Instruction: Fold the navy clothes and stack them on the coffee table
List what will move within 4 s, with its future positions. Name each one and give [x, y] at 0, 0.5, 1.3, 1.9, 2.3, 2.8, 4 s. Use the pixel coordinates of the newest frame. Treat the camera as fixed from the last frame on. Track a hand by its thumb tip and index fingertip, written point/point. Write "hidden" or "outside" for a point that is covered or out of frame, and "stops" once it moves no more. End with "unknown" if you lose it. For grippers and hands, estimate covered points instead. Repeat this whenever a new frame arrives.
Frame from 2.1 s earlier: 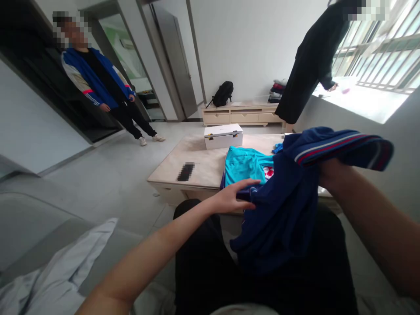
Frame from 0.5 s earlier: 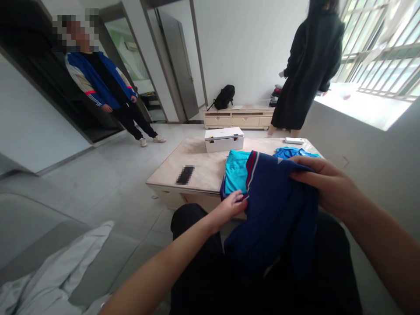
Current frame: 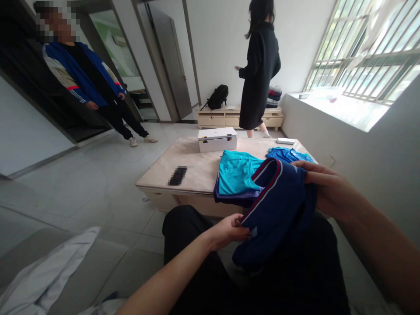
navy shirt with striped trim: [277, 213] [270, 227] [242, 211] [241, 220] [254, 228] [250, 236] [250, 208]
left hand: [251, 232]/[251, 220] [241, 212]/[241, 206] [201, 181]/[202, 177] [200, 177]/[198, 181] [237, 177]/[245, 196] [242, 182]/[246, 162] [229, 187]/[234, 182]
right hand: [296, 178]/[290, 166] [298, 181]/[289, 174] [279, 188]/[267, 190] [291, 196]/[274, 188] [260, 202]/[255, 197] [246, 199]/[239, 185] [269, 176]/[274, 169]

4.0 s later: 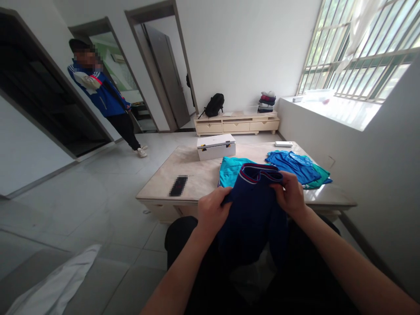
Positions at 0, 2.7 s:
navy shirt with striped trim: [253, 217] [202, 288]
left hand: [230, 197]/[234, 191] [129, 240]/[133, 273]
right hand: [269, 183]/[274, 175] outside

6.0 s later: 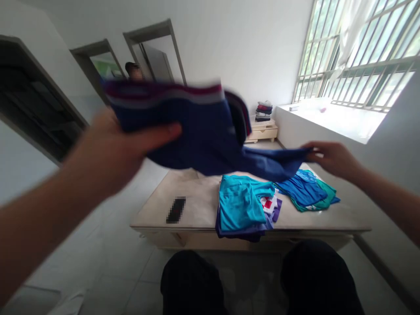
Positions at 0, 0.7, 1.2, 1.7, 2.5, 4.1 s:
navy shirt with striped trim: [207, 136] [247, 193] [247, 195] [246, 194] [245, 186] [248, 211]
left hand: [162, 123]/[167, 120] [231, 164]/[224, 158] [237, 192]/[237, 185] [229, 211]/[233, 209] [217, 143]/[219, 140] [226, 229]/[228, 223]
right hand: [301, 154]/[298, 151] [278, 184]/[278, 185] [269, 191]/[269, 186] [246, 213]/[244, 205] [273, 158]/[269, 156] [301, 190]/[300, 193]

